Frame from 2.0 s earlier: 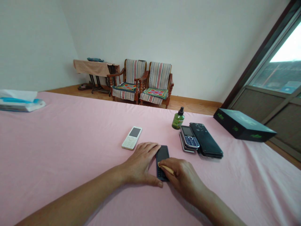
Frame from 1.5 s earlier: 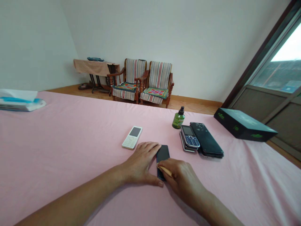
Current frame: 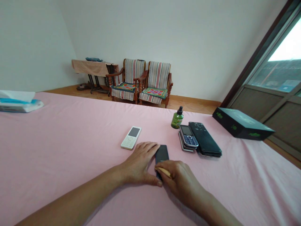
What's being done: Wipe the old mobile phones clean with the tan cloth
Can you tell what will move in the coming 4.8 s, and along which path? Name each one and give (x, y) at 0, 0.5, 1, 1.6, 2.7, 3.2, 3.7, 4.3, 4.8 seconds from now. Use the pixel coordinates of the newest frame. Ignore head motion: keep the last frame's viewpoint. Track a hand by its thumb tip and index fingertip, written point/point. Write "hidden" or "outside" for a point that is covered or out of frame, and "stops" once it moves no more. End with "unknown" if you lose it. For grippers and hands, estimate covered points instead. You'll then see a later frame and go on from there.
folded tan cloth: (164, 171) (169, 171) (165, 172) (173, 173) (166, 177) (181, 165) (178, 171) (171, 171) (166, 175)
right hand: (161, 170)/(165, 182) (165, 171)/(171, 181) (163, 172)/(167, 182) (171, 173)/(172, 184) (164, 179)/(171, 188) (175, 163)/(173, 171) (173, 170)/(171, 179) (167, 170)/(167, 181) (167, 176)/(167, 188)

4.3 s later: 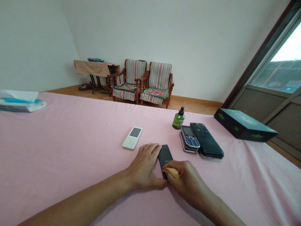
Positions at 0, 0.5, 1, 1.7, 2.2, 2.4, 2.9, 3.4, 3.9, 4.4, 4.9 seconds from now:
folded tan cloth: (172, 171) (167, 176) (181, 171) (175, 172) (175, 172) (177, 171) (168, 174) (180, 171) (181, 172) (174, 174) (168, 176)
right hand: (169, 171)/(169, 182) (168, 177)/(169, 189) (176, 171)/(175, 175) (171, 173)/(168, 182) (172, 172)/(169, 182) (174, 173)/(172, 181) (166, 176)/(170, 187) (178, 172)/(175, 179) (178, 175)/(173, 180) (172, 176)/(169, 184) (166, 178)/(164, 186)

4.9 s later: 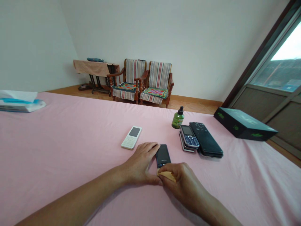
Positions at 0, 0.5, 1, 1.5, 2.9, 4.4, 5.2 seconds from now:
folded tan cloth: (167, 175) (183, 169) (180, 174) (169, 176) (179, 177) (176, 173) (181, 178)
right hand: (165, 177)/(162, 186) (180, 172)/(176, 176) (177, 177)/(172, 183) (165, 179)/(164, 188) (176, 181)/(177, 190) (173, 177)/(169, 182) (178, 183)/(177, 189)

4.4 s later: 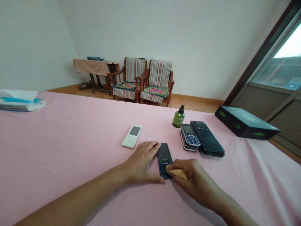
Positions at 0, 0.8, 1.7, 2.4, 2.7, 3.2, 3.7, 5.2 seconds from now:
folded tan cloth: (177, 172) (182, 177) (174, 154) (178, 169) (177, 152) (178, 180) (181, 162) (166, 150)
left hand: (166, 187)/(163, 145) (164, 186)/(164, 145) (156, 187)/(165, 147) (159, 189)/(165, 147) (159, 189)/(164, 147) (160, 190)/(165, 147) (160, 190)/(164, 147) (161, 190)/(160, 136)
right hand: (174, 176)/(170, 182) (179, 182)/(178, 188) (169, 153)/(167, 156) (170, 173)/(167, 172) (171, 152)/(168, 153) (173, 188)/(168, 187) (172, 165)/(171, 167) (166, 150)/(160, 153)

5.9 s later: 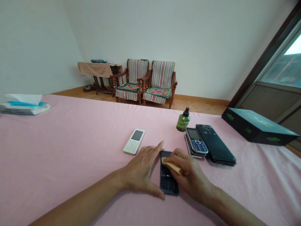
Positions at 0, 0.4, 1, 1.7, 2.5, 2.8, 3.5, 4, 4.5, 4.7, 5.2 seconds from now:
folded tan cloth: (172, 166) (165, 163) (179, 190) (180, 180) (187, 167) (187, 168) (182, 148) (173, 173) (177, 168) (183, 171) (182, 168)
black keypad phone: (168, 173) (168, 173) (167, 172) (168, 172) (168, 164) (167, 160) (168, 160) (169, 157) (170, 160) (172, 161) (173, 165)
left hand: (164, 202)/(163, 141) (165, 203)/(163, 140) (166, 202)/(168, 150) (166, 201)/(170, 162) (167, 186)/(173, 168) (164, 180)/(176, 170) (164, 175)/(170, 176) (166, 175)/(170, 179) (167, 177)/(170, 181) (169, 181)/(173, 181) (167, 177)/(168, 176)
right hand: (169, 169)/(164, 174) (165, 164)/(157, 167) (175, 189)/(170, 195) (177, 180)/(172, 181) (177, 164)/(174, 167) (176, 166)/(172, 169) (179, 147)/(172, 145) (170, 172)/(161, 165) (173, 165)/(166, 163) (174, 168)/(171, 171) (175, 165)/(172, 169)

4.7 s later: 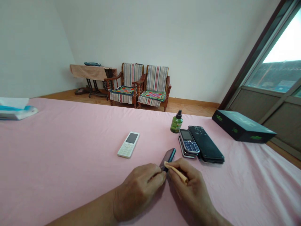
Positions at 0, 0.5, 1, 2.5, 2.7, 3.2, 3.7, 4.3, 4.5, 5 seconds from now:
folded tan cloth: (177, 171) (176, 169) (174, 170) (178, 184) (181, 181) (183, 178) (165, 153) (169, 186) (171, 203) (176, 166)
black keypad phone: (166, 163) (168, 166) (166, 165) (165, 168) (164, 168) (165, 169) (166, 171) (166, 173) stops
left hand: (164, 182)/(167, 182) (161, 179)/(162, 177) (159, 182)/(154, 180) (156, 168)/(158, 174) (156, 168)/(158, 173) (155, 166)/(159, 172) (156, 174)/(160, 178) (158, 174)/(165, 170) (159, 173)/(165, 171) (161, 173)/(164, 178)
right hand: (168, 169)/(165, 172) (169, 166)/(166, 170) (170, 170)/(164, 172) (178, 186)/(170, 184) (179, 181)/(172, 179) (179, 177)/(173, 177) (165, 154)/(158, 154) (170, 186)/(162, 190) (171, 200)/(163, 203) (173, 166)/(168, 168)

